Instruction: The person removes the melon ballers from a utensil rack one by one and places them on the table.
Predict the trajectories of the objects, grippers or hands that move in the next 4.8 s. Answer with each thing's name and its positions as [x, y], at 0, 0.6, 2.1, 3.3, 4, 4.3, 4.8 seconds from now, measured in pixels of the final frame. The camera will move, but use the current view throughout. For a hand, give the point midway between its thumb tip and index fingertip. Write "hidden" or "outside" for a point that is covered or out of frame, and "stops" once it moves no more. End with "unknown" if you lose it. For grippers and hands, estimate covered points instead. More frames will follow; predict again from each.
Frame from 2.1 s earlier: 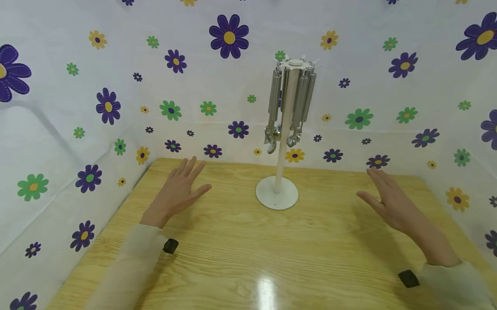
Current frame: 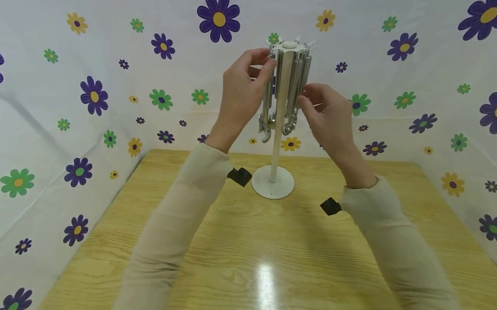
steel melon baller: [294, 95] [293, 95] [292, 101] [300, 120] [313, 161] [315, 169] [316, 179]
left hand: [273, 61] [287, 54] [276, 53] [276, 56] stops
right hand: [301, 94] [292, 91] [286, 101] [293, 120] [307, 156] [309, 166] [311, 172]

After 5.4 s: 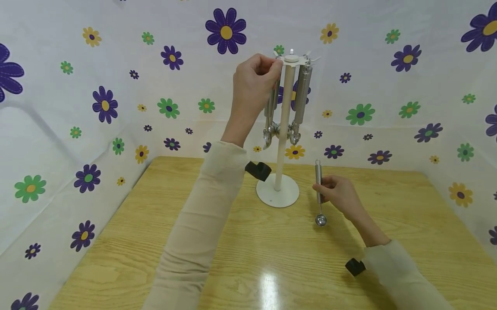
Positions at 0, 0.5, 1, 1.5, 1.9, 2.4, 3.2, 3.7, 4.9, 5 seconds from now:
right hand: [315, 184] [314, 186] [312, 188] [311, 190] [311, 191] [311, 193] [314, 187] [315, 168] [309, 97] [308, 96]

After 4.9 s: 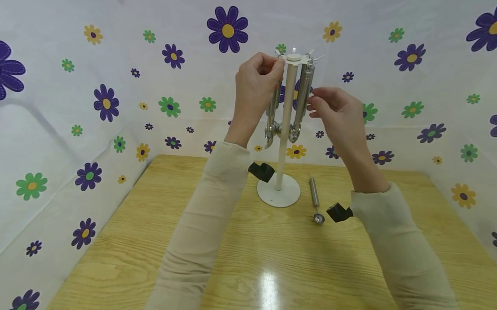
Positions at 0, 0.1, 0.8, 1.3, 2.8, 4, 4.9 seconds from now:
steel melon baller: [302, 104] [302, 104] [297, 105] [309, 112] [332, 163] [328, 194] [336, 195]
right hand: [311, 96] [310, 96] [293, 102] [302, 104] [327, 157] [324, 187] [331, 185]

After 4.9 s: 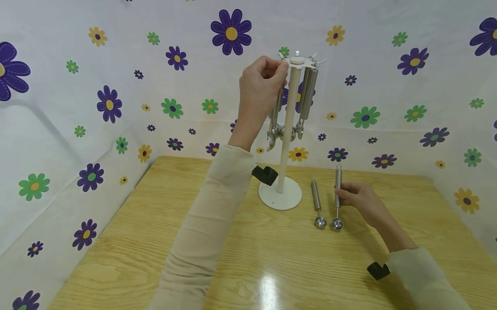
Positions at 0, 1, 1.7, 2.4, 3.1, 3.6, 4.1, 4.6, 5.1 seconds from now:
right hand: [333, 188] [331, 192] [327, 195] [327, 196] [327, 196] [328, 193] [326, 167] [321, 122] [312, 99]

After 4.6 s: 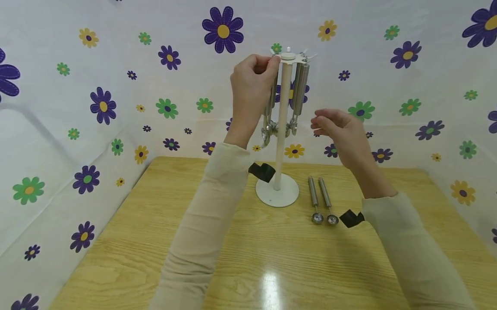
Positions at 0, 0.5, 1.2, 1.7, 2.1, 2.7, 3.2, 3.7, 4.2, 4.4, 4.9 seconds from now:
steel melon baller: [300, 101] [300, 101] [303, 102] [306, 106] [305, 105] [305, 110] [305, 115] [308, 115] [318, 129] [318, 143] [319, 170]
right hand: [314, 118] [304, 96] [298, 99] [299, 106] [298, 107] [297, 113] [296, 115] [299, 113] [310, 128] [311, 141] [312, 167]

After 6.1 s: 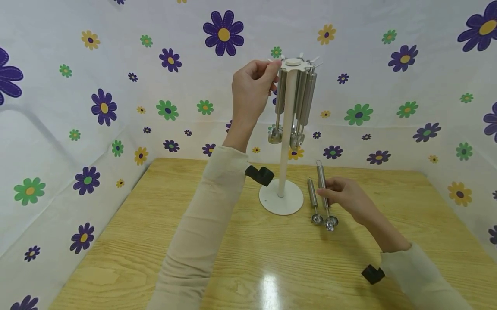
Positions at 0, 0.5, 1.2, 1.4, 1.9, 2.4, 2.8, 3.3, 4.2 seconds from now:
steel melon baller: [325, 195] [334, 196] [344, 197] [344, 198] [340, 200] [339, 202] stops
right hand: [317, 189] [327, 188] [336, 189] [336, 189] [333, 190] [333, 193] [332, 197] [332, 197] [330, 170]

